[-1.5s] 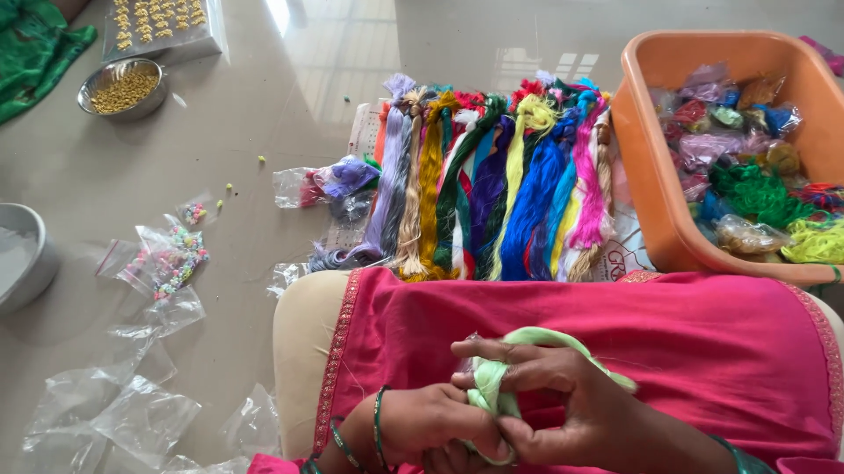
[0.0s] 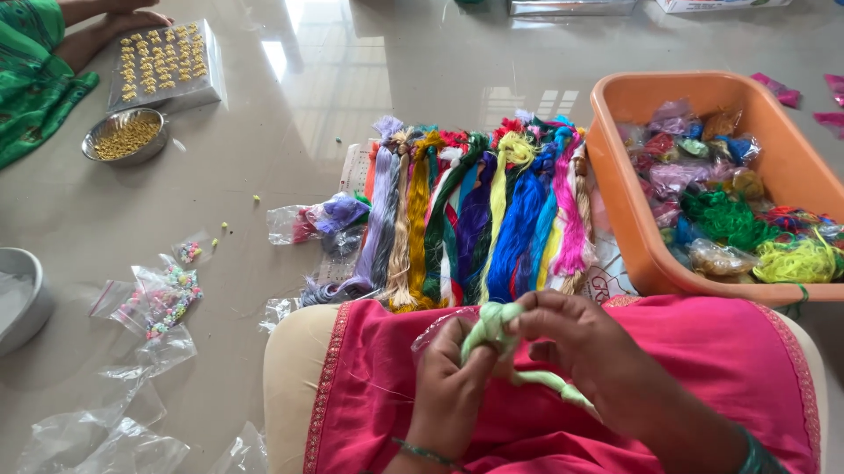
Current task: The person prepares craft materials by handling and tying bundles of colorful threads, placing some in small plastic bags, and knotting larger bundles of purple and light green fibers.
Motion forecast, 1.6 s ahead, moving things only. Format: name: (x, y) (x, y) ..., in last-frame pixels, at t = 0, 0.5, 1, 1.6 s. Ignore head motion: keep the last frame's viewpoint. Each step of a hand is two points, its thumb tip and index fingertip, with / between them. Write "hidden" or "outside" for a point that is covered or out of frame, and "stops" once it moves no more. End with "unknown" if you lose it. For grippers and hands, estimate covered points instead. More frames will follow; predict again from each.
light green thread bundle: (501, 340) (513, 303) (543, 313) (584, 303)
small clear plastic bag: (439, 330) (459, 377) (457, 396) (455, 398)
left hand: (493, 342)/(492, 343) (458, 317)/(458, 317) (466, 337)/(485, 330) (475, 341)/(480, 321)
right hand: (519, 319)/(508, 323) (594, 276)/(591, 300) (632, 272)/(613, 286) (674, 309)/(651, 300)

